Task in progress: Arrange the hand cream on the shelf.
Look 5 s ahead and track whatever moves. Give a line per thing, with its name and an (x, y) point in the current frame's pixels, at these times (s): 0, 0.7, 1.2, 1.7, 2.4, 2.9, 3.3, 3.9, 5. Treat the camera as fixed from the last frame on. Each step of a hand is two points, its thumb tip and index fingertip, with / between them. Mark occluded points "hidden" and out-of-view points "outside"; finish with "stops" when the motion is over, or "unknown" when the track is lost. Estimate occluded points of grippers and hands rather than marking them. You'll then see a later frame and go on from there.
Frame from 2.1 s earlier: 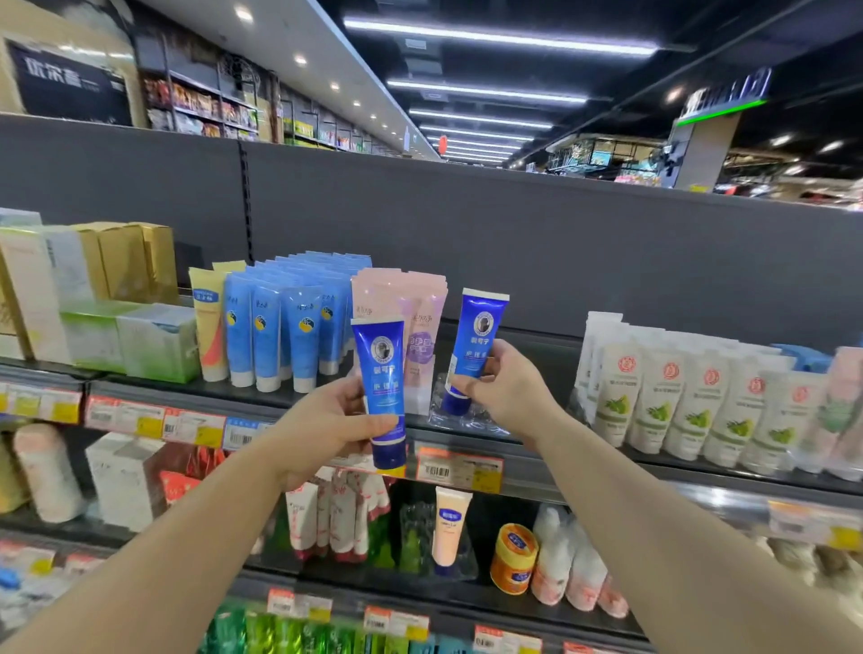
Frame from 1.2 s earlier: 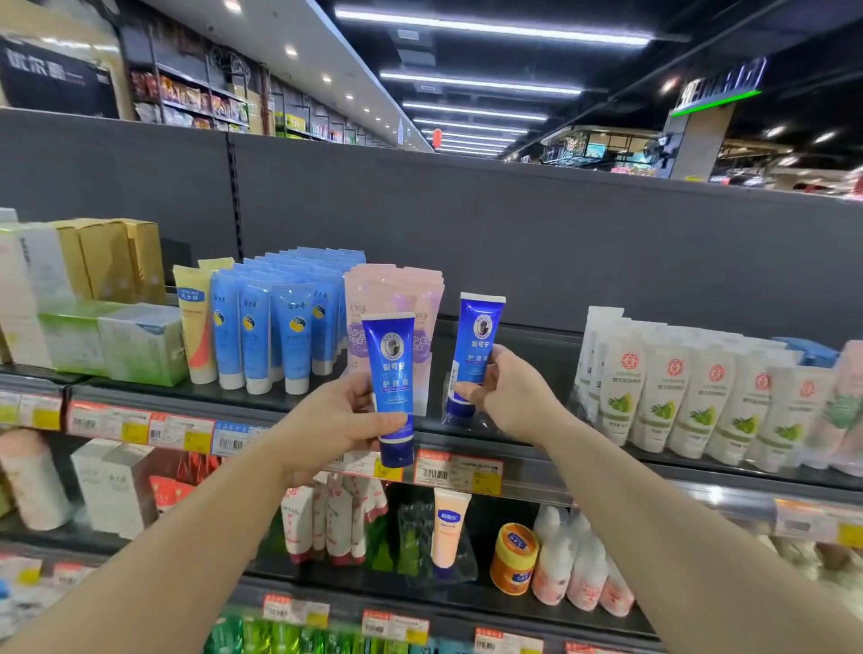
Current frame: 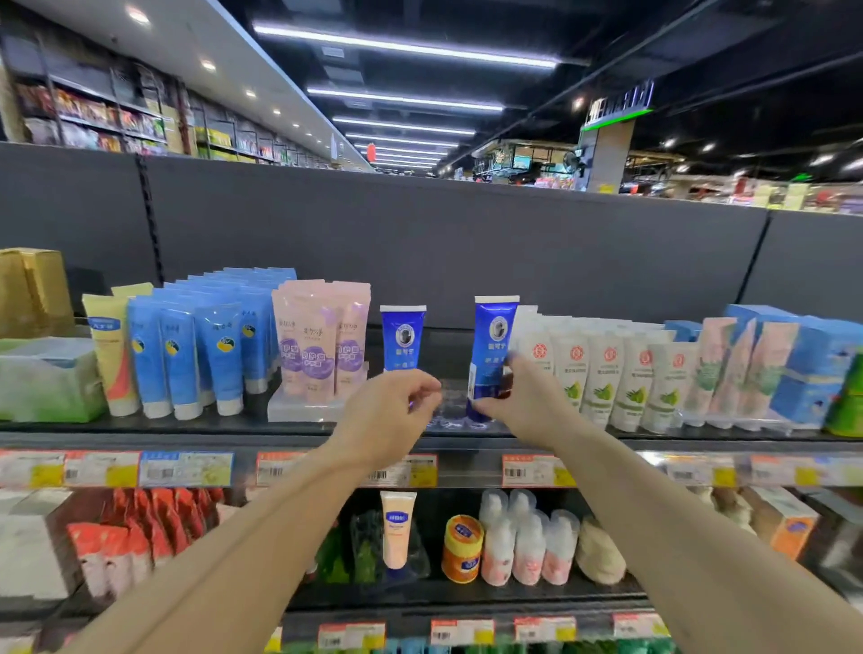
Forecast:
dark blue hand cream tube: (491, 356) (488, 365) (484, 360) (482, 357) (460, 347) (443, 353) (449, 352) (457, 355) (458, 353)
left hand: (438, 390)/(440, 381) (432, 437)/(440, 414) (414, 397)/(388, 380) (409, 397)/(386, 376) (407, 396)/(387, 375) (409, 397)/(388, 376) (410, 394)/(388, 375) (413, 387)/(386, 374) (415, 397)/(392, 378)
right hand: (471, 400)/(484, 365) (474, 406)/(492, 380) (472, 405)/(487, 381) (467, 404)/(487, 378) (444, 393)/(465, 369) (434, 399)/(451, 379) (434, 389)/(452, 372) (439, 397)/(458, 382) (441, 397)/(463, 372)

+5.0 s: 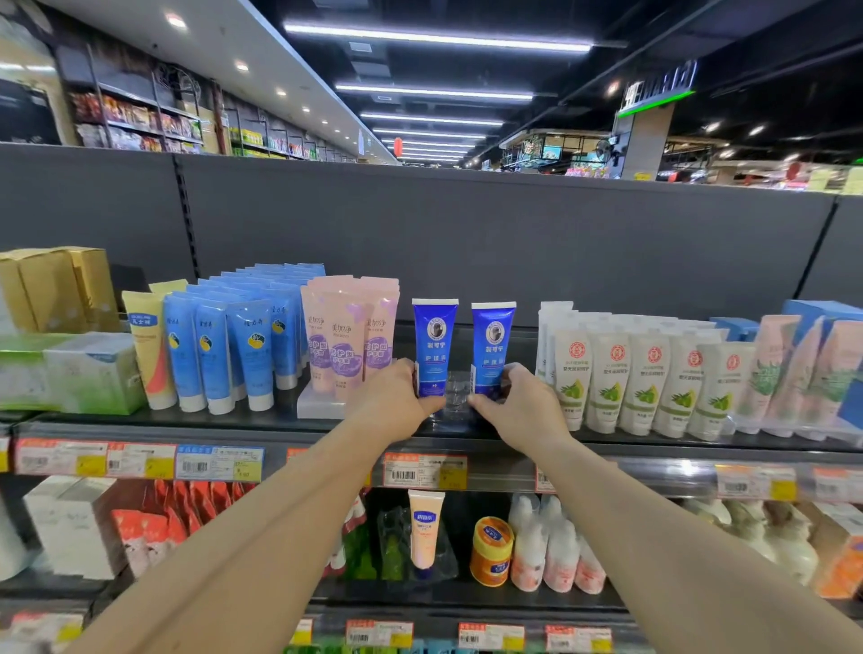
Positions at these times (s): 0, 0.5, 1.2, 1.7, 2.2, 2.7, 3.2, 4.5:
left hand: (444, 395)/(421, 375) (448, 399)/(427, 375) (327, 401)/(324, 386) (322, 395)/(319, 381) (314, 400)/(322, 405) (296, 268)/(303, 272) (316, 276)/(314, 283) (309, 404)/(309, 414)
right hand: (471, 395)/(494, 371) (479, 401)/(499, 369) (376, 395)/(376, 383) (345, 388)/(381, 385) (332, 385)/(364, 383) (386, 274)/(390, 271) (383, 287)/(382, 293) (373, 403)/(371, 391)

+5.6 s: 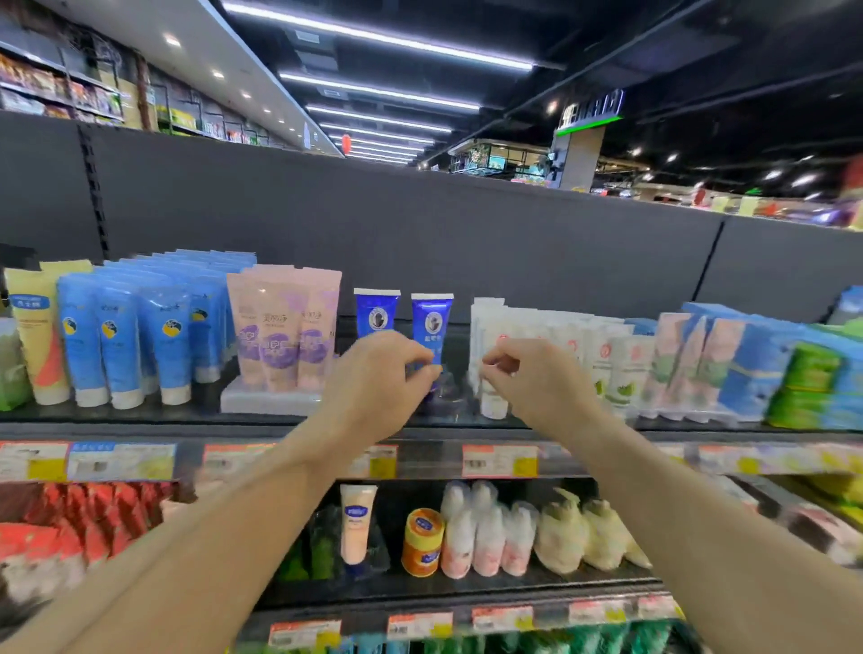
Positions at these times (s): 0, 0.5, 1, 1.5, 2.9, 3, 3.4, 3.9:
left hand: (436, 361)/(432, 356) (555, 317)/(543, 308) (619, 326)/(607, 333) (618, 332)/(604, 332) (707, 319)/(708, 321) (704, 319)/(707, 321) (704, 319)/(700, 314) (702, 319)/(706, 320)
right hand: (482, 365)/(480, 366) (677, 306)/(664, 312) (627, 340)/(635, 343) (655, 305)/(641, 308) (724, 328)/(712, 317) (727, 329)/(724, 324) (728, 327)/(722, 322) (728, 316)/(728, 321)

